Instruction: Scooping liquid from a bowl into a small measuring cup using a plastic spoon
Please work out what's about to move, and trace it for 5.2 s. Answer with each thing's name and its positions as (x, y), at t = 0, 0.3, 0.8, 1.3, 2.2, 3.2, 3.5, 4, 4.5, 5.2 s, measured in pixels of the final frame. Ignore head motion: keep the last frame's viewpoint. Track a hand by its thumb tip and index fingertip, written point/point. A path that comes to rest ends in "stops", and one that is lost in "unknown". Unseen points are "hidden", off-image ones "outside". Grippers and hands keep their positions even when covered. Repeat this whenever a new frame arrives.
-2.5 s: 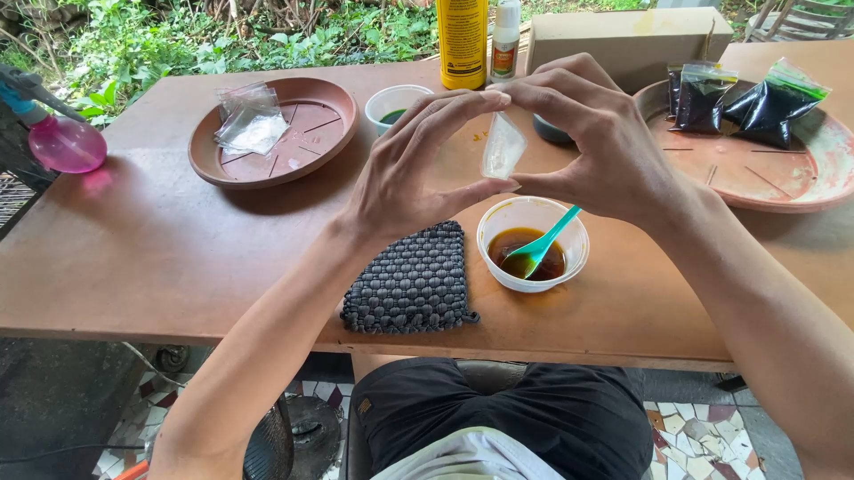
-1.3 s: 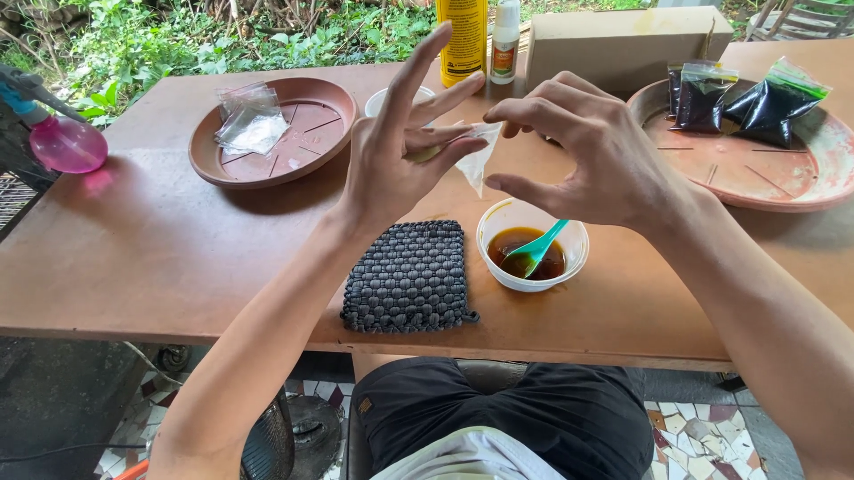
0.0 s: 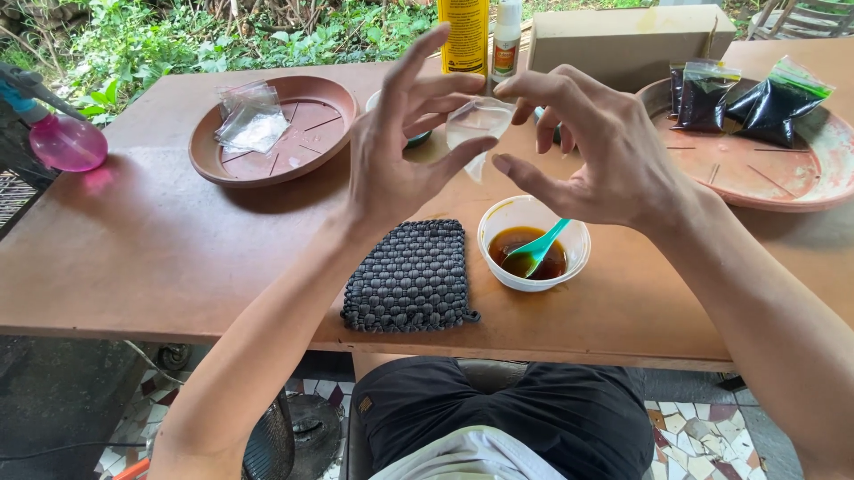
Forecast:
small clear plastic zip bag: (478, 131) (462, 143) (467, 155) (479, 155) (460, 149) (456, 165) (460, 178) (461, 198) (462, 188) (470, 186)
teal plastic spoon: (539, 247) (539, 247) (539, 247) (539, 247) (539, 247) (531, 228) (544, 207) (537, 154) (495, 162) (554, 146)
left hand: (499, 143)/(429, 36) (496, 146)/(447, 42) (496, 158)/(468, 59) (497, 174)/(478, 84) (489, 169)/(481, 116) (491, 187)/(488, 136) (484, 205)/(499, 152) (492, 213)/(507, 171) (491, 197)/(506, 160) (486, 210)/(500, 150)
right hand: (498, 160)/(502, 91) (496, 168)/(501, 128) (498, 150)/(502, 133) (505, 145)/(498, 141) (565, 171)/(578, 166) (536, 175)/(539, 189) (549, 142)/(558, 169) (570, 89)/(570, 109) (510, 145)/(526, 135) (574, 88)/(572, 108)

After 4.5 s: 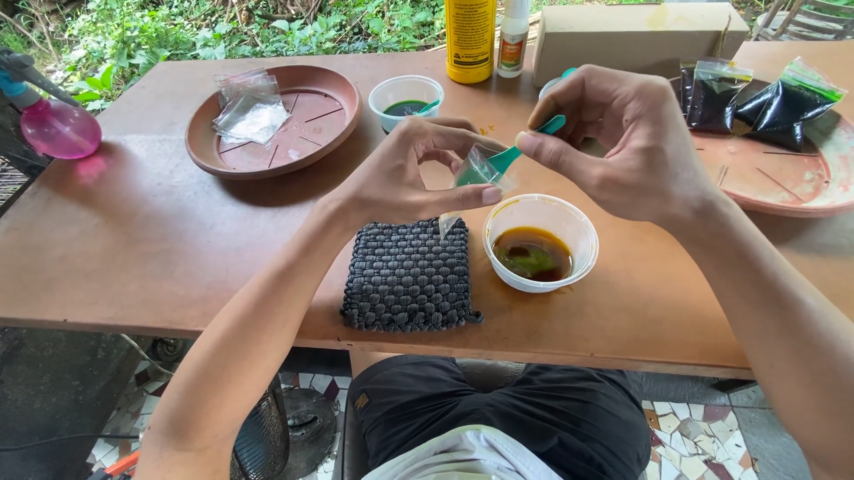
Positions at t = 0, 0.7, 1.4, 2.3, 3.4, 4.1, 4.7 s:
teal plastic spoon: (504, 159) (565, 144) (538, 223) (563, 152) (569, 121) (537, 224) (545, 203)
right hand: (519, 141)/(535, 131) (585, 83)/(583, 104) (530, 183)/(534, 204) (572, 100)/(563, 113) (605, 44)/(602, 77) (529, 177)/(535, 201) (541, 148)/(543, 177)

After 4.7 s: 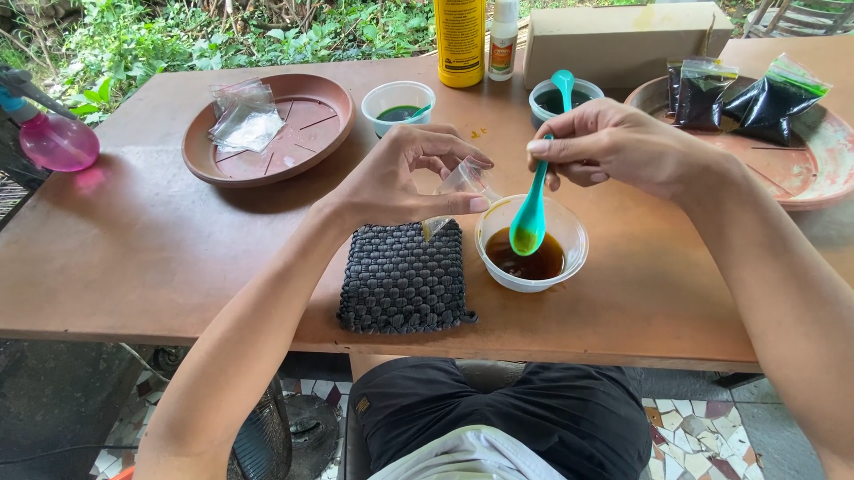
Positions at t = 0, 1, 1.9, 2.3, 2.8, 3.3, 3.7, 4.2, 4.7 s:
teal plastic spoon: (534, 203) (509, 137) (525, 222) (534, 204) (536, 140) (508, 140) (547, 149) (524, 217) (535, 205)
left hand: (486, 206)/(496, 170) (484, 203)/(496, 168) (482, 218)/(492, 170) (478, 217)/(493, 168) (482, 215)/(495, 140) (482, 208)/(492, 122) (481, 206)/(490, 131) stops
right hand: (530, 149)/(533, 178) (540, 86)/(537, 103) (519, 180)/(524, 202) (530, 156)/(533, 181) (559, 81)/(554, 108) (537, 95)/(536, 109) (566, 79)/(564, 106) (519, 174)/(526, 199) (530, 157)/(533, 183)

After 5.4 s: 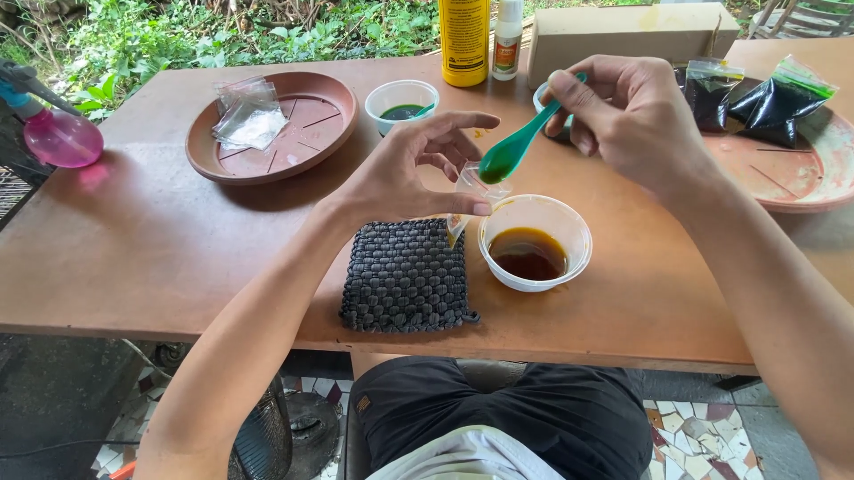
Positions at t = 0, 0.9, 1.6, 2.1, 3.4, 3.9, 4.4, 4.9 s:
teal plastic spoon: (520, 140) (551, 165) (529, 221) (551, 182) (511, 137) (540, 189) (529, 225) (545, 189)
left hand: (485, 213)/(495, 122) (484, 208)/(496, 132) (485, 209)/(498, 130) (485, 209)/(497, 131) (488, 202)/(490, 184) (485, 205)/(490, 181) (489, 205)/(484, 191) (488, 206)/(495, 182)
right hand: (550, 77)/(542, 106) (558, 95)/(549, 115) (514, 177)/(533, 207) (550, 129)/(559, 161) (544, 89)/(538, 104) (541, 123)/(546, 157) (516, 180)/(529, 210) (543, 138)/(551, 164)

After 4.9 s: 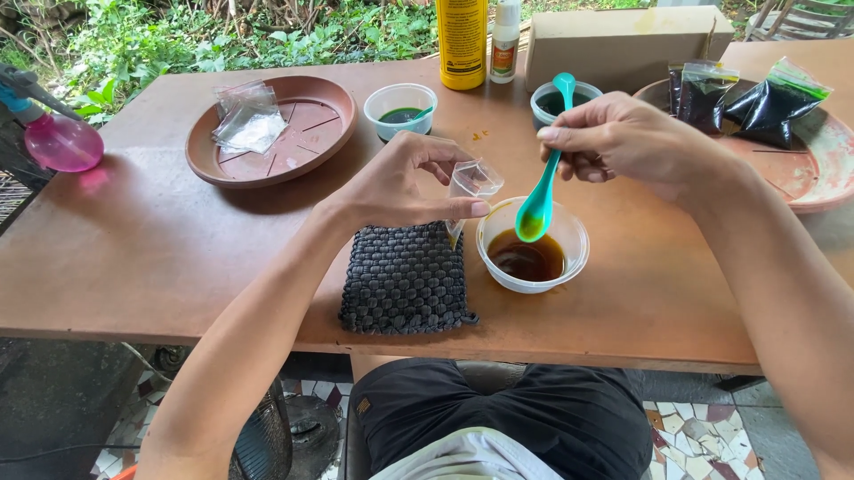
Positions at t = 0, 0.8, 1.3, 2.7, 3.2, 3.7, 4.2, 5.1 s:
teal plastic spoon: (543, 191) (501, 149) (547, 116) (539, 191) (535, 143) (503, 146) (544, 130) (543, 141)
right hand: (540, 140)/(548, 166) (521, 114)/(520, 130) (601, 36)/(583, 77) (530, 133)/(531, 162) (561, 69)/(555, 111) (523, 108)/(523, 120) (601, 52)/(590, 95) (580, 62)/(573, 106)

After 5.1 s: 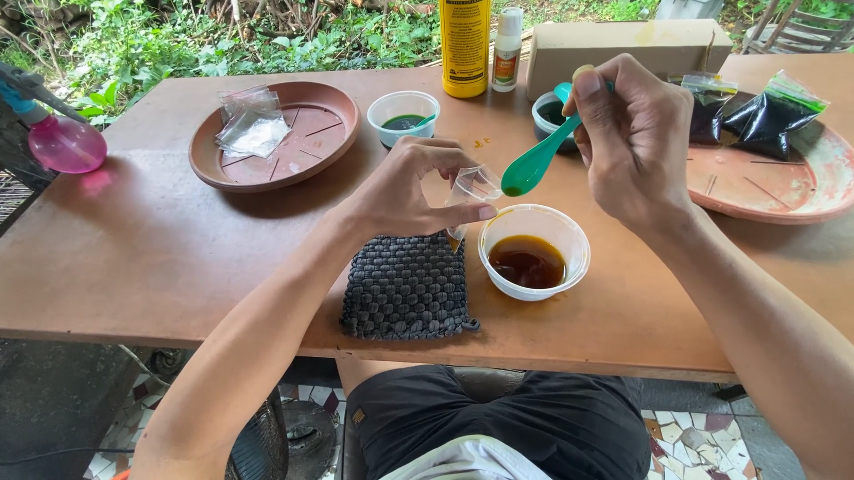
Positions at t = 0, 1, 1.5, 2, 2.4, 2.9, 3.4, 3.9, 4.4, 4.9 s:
teal plastic spoon: (546, 149) (531, 230) (548, 183) (515, 150) (515, 150) (547, 170) (529, 225) (529, 223) (556, 154) (507, 156)
left hand: (494, 214)/(490, 184) (495, 217)/(493, 185) (495, 220)/(490, 185) (497, 220)/(470, 199) (496, 218)/(482, 194) (495, 220)/(488, 185) (496, 221)/(489, 187) (496, 221)/(494, 183) (495, 227)/(491, 183) (497, 222)/(488, 194)
right hand: (584, 73)/(576, 116) (518, 177)/(518, 201) (545, 120)/(550, 149) (542, 91)/(538, 116) (540, 100)/(538, 120) (556, 96)/(560, 131) (516, 180)/(523, 200) (523, 166)/(525, 191) (566, 89)/(571, 128) (527, 118)/(524, 128)

